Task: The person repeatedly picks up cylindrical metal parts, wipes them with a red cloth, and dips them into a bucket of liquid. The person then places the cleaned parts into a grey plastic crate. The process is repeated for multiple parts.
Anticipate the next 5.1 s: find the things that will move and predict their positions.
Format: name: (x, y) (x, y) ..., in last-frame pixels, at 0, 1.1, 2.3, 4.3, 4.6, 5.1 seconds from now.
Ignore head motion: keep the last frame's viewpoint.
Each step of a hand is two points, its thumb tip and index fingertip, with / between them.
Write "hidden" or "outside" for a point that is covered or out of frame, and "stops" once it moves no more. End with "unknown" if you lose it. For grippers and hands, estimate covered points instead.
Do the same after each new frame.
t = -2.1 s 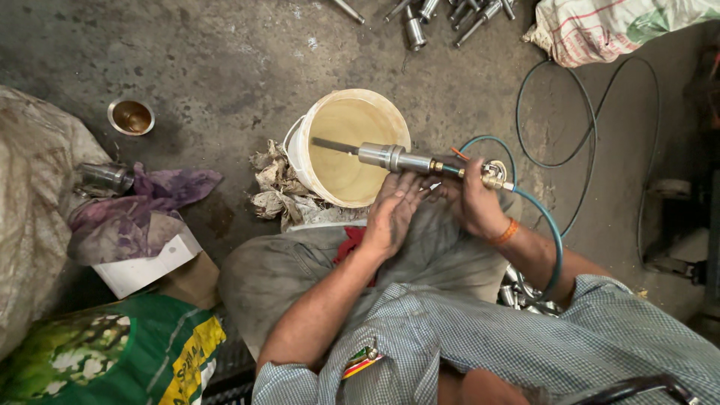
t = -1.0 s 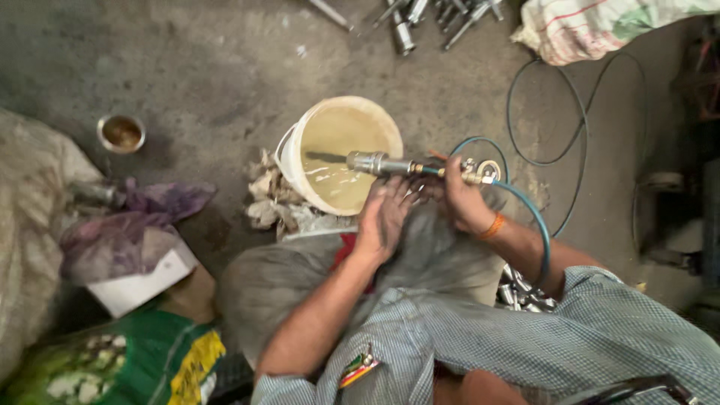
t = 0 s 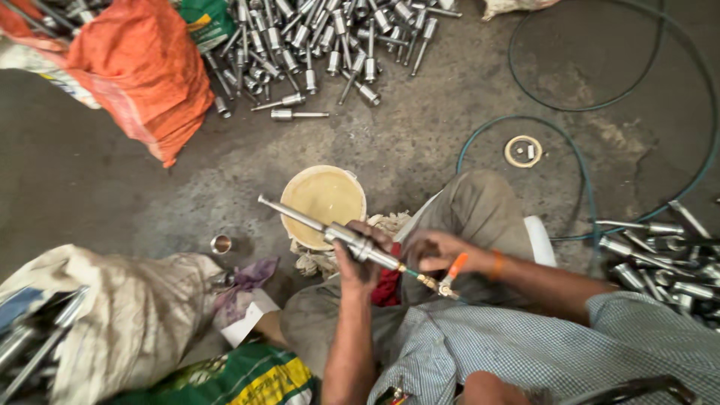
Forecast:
air hose with brass valve and steel adapter: (413, 273) (418, 261) (431, 221) hidden (457, 193) (427, 256)
cylindrical steel part with stem: (327, 230) (335, 215) (392, 153) hidden hidden hidden
left hand: (330, 240)/(365, 230) (364, 227)/(331, 203) (392, 142)/(383, 140) outside outside outside
right hand: (422, 272)/(408, 257) (374, 250)/(368, 217) (403, 189)/(408, 170) unknown

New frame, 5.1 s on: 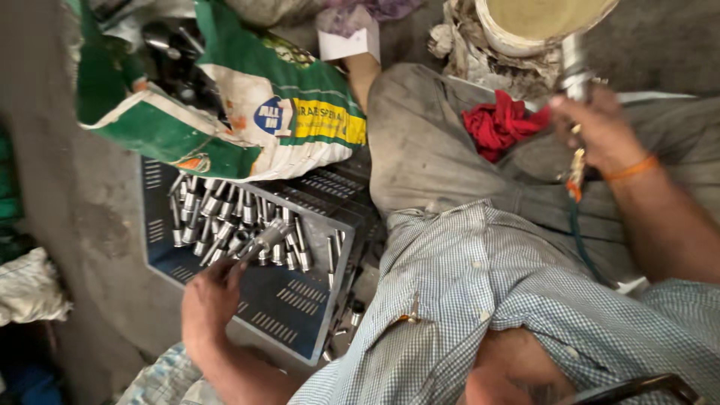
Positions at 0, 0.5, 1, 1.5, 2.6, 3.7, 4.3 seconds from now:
air hose with brass valve and steel adapter: (577, 141) (521, 187) (537, 202) (533, 207) (534, 204) (559, 168) (623, 135)
cylindrical steel part with stem: (257, 245) (415, 154) (446, 145) (431, 151) (439, 146) (541, 45) outside
left hand: (244, 262)/(237, 259) (371, 154)/(365, 155) (412, 137)/(415, 126) (372, 113)/(363, 127) (384, 112)/(374, 122) (575, 58)/(545, 5) (594, 158)/(592, 145)
right hand: (557, 102)/(563, 102) (492, 187)/(493, 150) (490, 193)/(491, 168) (488, 202)/(480, 173) (487, 198)/(481, 172) (524, 134)/(527, 105) (647, 78)/(651, 75)

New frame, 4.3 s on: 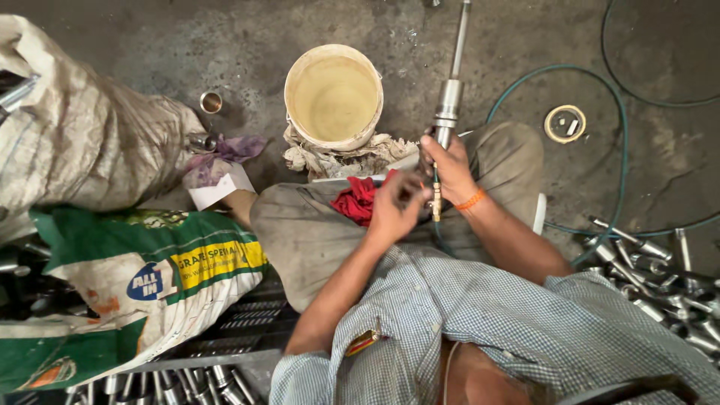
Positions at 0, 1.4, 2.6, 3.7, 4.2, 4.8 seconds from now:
air hose with brass valve and steel adapter: (435, 177) (413, 193) (404, 175) (411, 187) (409, 182) (394, 171)
cylindrical steel part with stem: (453, 79) (362, 127) (347, 120) (343, 134) (354, 134) (350, 128)
small white chalk piece: (562, 123) (562, 123) (562, 123) (562, 123) (541, 97) (513, 64)
left hand: (429, 199)/(422, 191) (383, 150)/(411, 146) (355, 130)/(403, 130) (372, 150)/(386, 156) (370, 150)/(394, 159) (361, 141)/(386, 152)
right hand: (425, 140)/(427, 137) (410, 216)/(398, 171) (401, 200)/(390, 152) unknown

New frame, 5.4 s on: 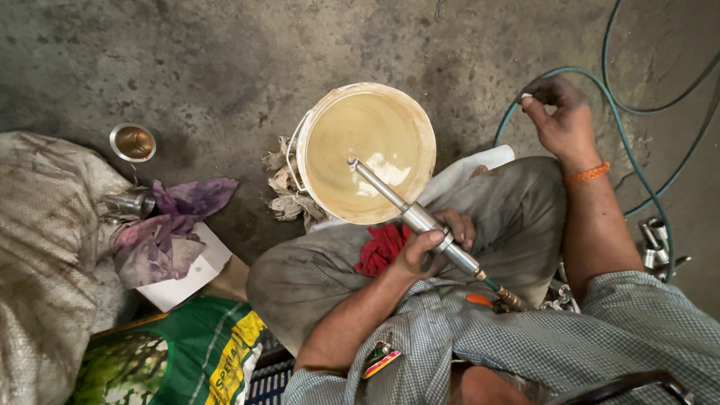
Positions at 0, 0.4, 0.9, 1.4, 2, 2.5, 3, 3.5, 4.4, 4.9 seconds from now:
air hose with brass valve and steel adapter: (491, 283) (490, 284) (489, 280) (460, 247) (463, 250) (454, 252) (461, 263) (471, 271) (433, 275) (486, 308)
cylindrical steel part with stem: (405, 209) (404, 209) (407, 208) (409, 195) (412, 189) (409, 190) (398, 210) (406, 209) (359, 229) (407, 284)
small white chalk piece: (525, 97) (524, 99) (529, 91) (385, 146) (375, 145) hidden hidden hidden (559, 139) (559, 139)
left hand: (436, 237)/(457, 239) (435, 237)/(457, 241) (440, 239)/(458, 239) (446, 225)/(453, 215) (453, 213)/(456, 204) (451, 214)/(447, 202) (442, 227)/(443, 212) (431, 239)/(425, 212) (375, 246)/(382, 229) (460, 341)/(458, 287)
right hand: (523, 100)/(529, 94) (522, 101)/(528, 94) (529, 95)/(532, 87) (395, 160)/(393, 151) (374, 163)/(372, 156) (407, 162)/(402, 151) (583, 147)/(590, 134) unknown

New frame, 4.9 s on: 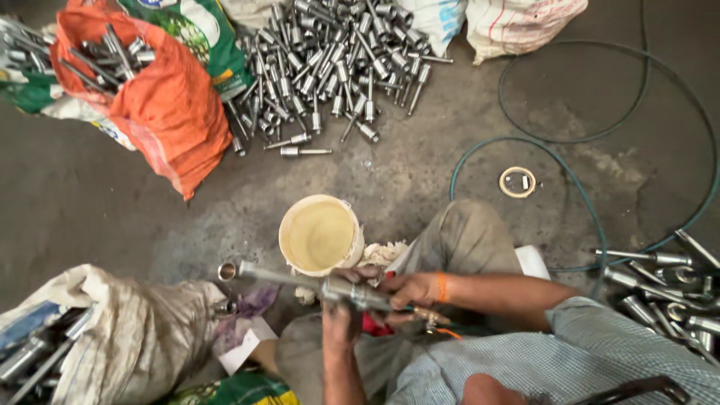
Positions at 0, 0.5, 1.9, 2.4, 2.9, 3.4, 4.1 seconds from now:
air hose with brass valve and steel adapter: (412, 309) (414, 299) (432, 309) (527, 265) (671, 298) (588, 317) hidden
cylindrical steel part with stem: (318, 286) (330, 275) (363, 261) (589, 190) outside hidden hidden
left hand: (339, 306)/(353, 281) (347, 262)/(347, 261) (380, 279)/(339, 233) (357, 271)/(346, 251) (350, 280)/(338, 266) (341, 298)/(338, 289) outside
right hand: (395, 306)/(382, 321) (373, 301)/(369, 288) (394, 296)/(399, 258) (534, 230)/(569, 233) outside (624, 285)/(593, 257) (574, 284)/(546, 280)

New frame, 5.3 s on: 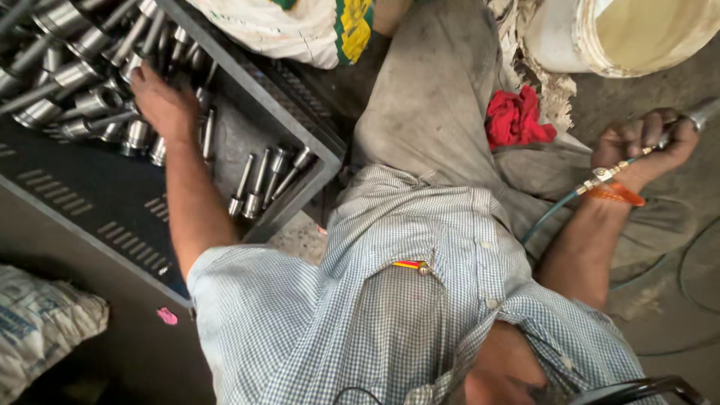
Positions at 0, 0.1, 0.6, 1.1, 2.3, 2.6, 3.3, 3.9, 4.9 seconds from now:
air hose with brass valve and steel adapter: (630, 161) (628, 159) (586, 157) (518, 176) (522, 191) (513, 185) (587, 179) (585, 202) (562, 175)
cylindrical steel part with stem: hidden hidden hidden (401, 88) (507, 103) (485, 96) (703, 103) (697, 145) (597, 77)
left hand: (182, 72)/(141, 47) (178, 54)/(130, 31) (142, 50)/(122, 39) (372, 70)/(362, 54) (496, 69)/(509, 35) (471, 27)/(456, 31) (540, 219)/(565, 211) (568, 177)/(555, 173) (607, 124)/(611, 144)
right hand: (699, 114)/(676, 122) (693, 113)/(671, 122) (620, 123)/(608, 125) (489, 165)/(506, 124) (498, 168)/(495, 143) (489, 162)/(491, 143) (605, 139)/(598, 141) (608, 173)/(590, 188) (535, 180)/(567, 151)

